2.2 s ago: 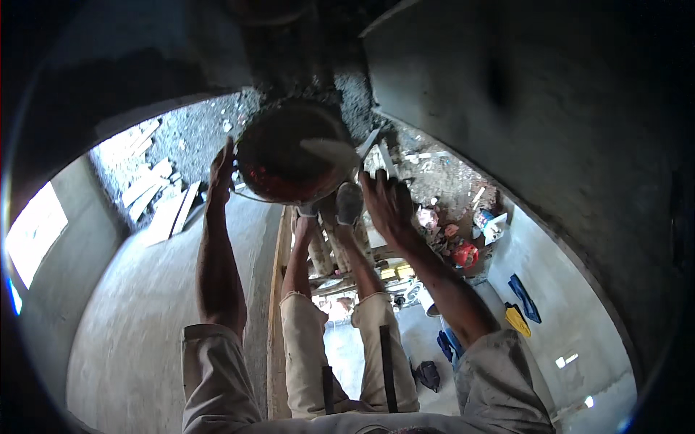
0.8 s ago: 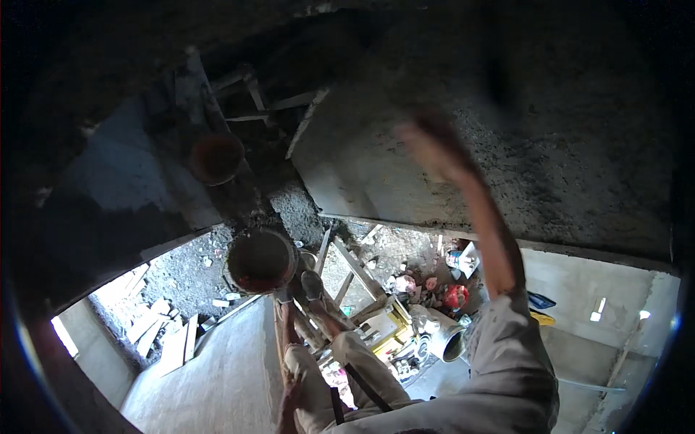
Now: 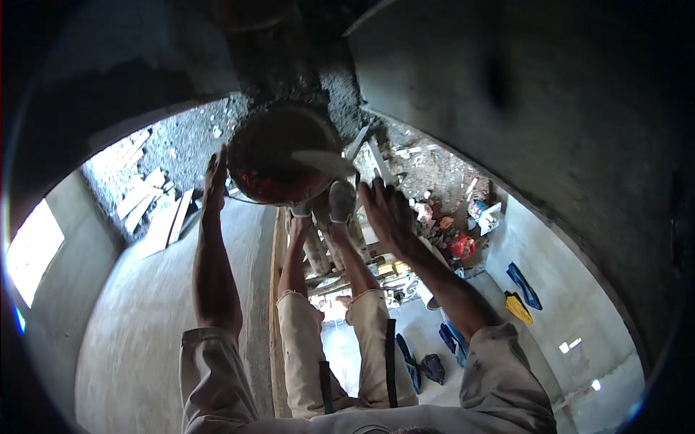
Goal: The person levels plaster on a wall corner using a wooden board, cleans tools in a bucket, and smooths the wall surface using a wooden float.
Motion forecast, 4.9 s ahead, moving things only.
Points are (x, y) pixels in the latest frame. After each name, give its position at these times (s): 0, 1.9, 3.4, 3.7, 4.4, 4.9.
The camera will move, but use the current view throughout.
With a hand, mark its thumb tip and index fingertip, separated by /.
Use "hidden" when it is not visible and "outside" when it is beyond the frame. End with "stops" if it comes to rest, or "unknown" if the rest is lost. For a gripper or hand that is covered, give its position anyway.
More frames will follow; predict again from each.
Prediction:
left hand: (221, 149)/(217, 147) (214, 310)/(223, 279) (251, 326)/(251, 276) unknown

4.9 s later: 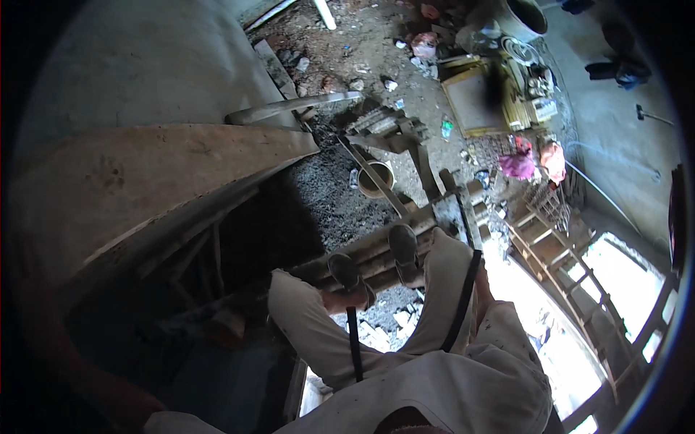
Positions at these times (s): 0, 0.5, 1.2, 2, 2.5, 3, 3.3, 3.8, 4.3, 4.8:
wooden plastering float: hidden hidden hidden hidden (72, 385) (138, 254) (95, 279) (86, 285) (78, 259) (92, 292)
right hand: (468, 264)/(477, 251) (461, 242)/(471, 229) (145, 179)/(149, 128) (103, 223)/(86, 162) (70, 226)/(53, 167) (84, 182)/(85, 115) (88, 189)/(99, 99) (92, 178)/(101, 103) (78, 211)/(76, 126) (79, 233)/(74, 149)

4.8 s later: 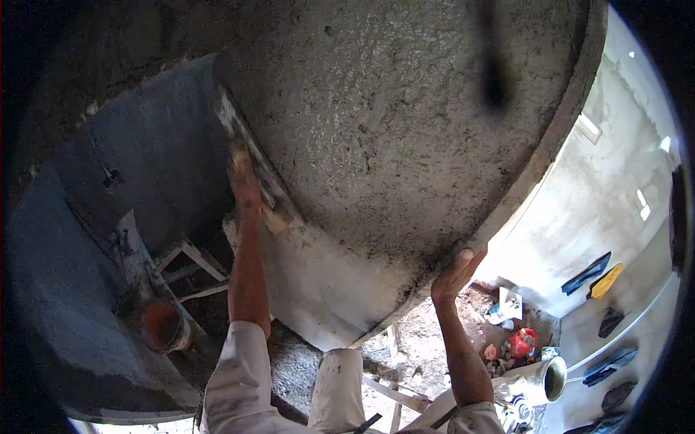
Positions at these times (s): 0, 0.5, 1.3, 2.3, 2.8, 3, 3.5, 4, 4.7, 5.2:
wooden plastering float: (257, 161) (294, 209) (362, 117) (338, 178) (384, 215) (407, 185) (386, 257) (404, 222) (455, 115) (478, 73)
left hand: (246, 160)/(237, 158) (261, 218)/(255, 203) (350, 163)/(327, 158) (341, 208)/(326, 204) (379, 246)/(362, 237) (392, 229)/(373, 224) (378, 278)/(361, 271) (390, 265)/(371, 259) (458, 154)/(422, 147) (479, 106)/(437, 91)
right hand: (470, 250)/(486, 233) (464, 249)/(481, 232) (476, 247)/(490, 229) (463, 243)/(480, 219) (459, 240)/(481, 219) (493, 208)/(510, 186) (556, 116)/(562, 97) (562, 121)/(568, 100) unknown

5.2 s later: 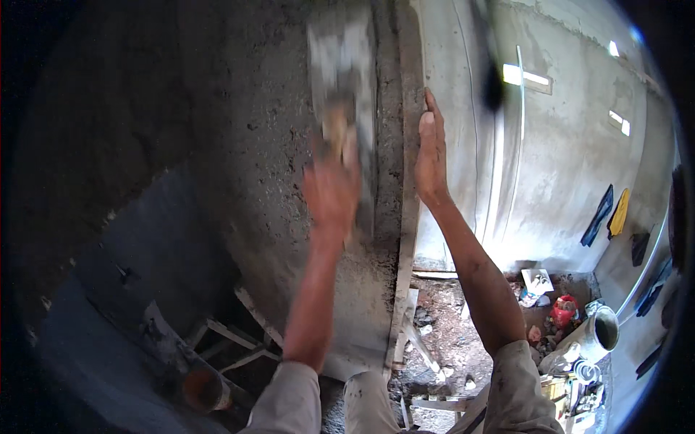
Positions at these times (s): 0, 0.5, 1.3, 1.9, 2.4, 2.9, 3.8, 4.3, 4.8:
wooden plastering float: (343, 114) (346, 43) (348, 81) (334, 116) (350, 164) (353, 207) (261, 185) (305, 188) (282, 244)
left hand: (350, 139)/(323, 142) (356, 55)/(322, 63) (356, 103)/(322, 106) (337, 137)/(313, 142) (345, 194)/(320, 191) (348, 236)/(328, 231) (264, 197)/(254, 203) (306, 228)/(284, 219) (284, 252)/(270, 251)
right hand: (435, 112)/(431, 91) (428, 111)/(424, 92) (429, 114)/(425, 94) (424, 112)/(427, 92) (423, 115)/(428, 93) (418, 116)/(430, 92) (430, 112)/(440, 95) (433, 111)/(440, 94) (428, 115)/(441, 94)

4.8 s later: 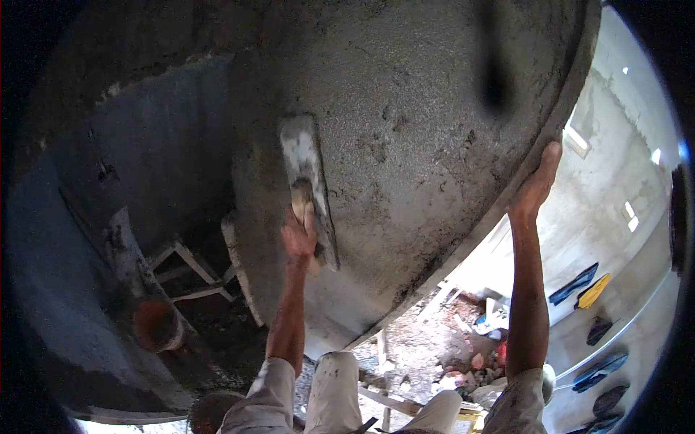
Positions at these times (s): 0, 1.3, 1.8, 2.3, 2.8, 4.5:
wooden plastering float: (307, 190) (277, 161) (292, 160) (277, 153) (271, 155) (318, 161)
left hand: (308, 199)/(289, 192) (282, 160)/(264, 160) (273, 162)/(256, 161) (275, 153)/(256, 149) (271, 158)/(253, 159) (306, 148)/(290, 153)

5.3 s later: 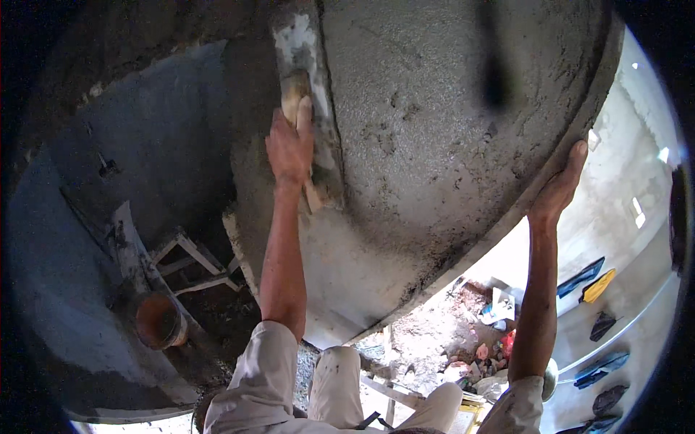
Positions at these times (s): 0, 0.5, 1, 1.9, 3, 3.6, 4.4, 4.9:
wooden plastering float: (306, 100) (291, 60) (313, 28) (377, 145) (496, 108) (516, 97) (468, 153) (523, 65)
left hand: (313, 110)/(291, 121) (294, 70)/(265, 67) (320, 37)/(299, 35) (389, 161)/(357, 151) (504, 154)/(457, 140) (522, 134)/(483, 121) (464, 200)/(436, 186) (537, 77)/(496, 47)

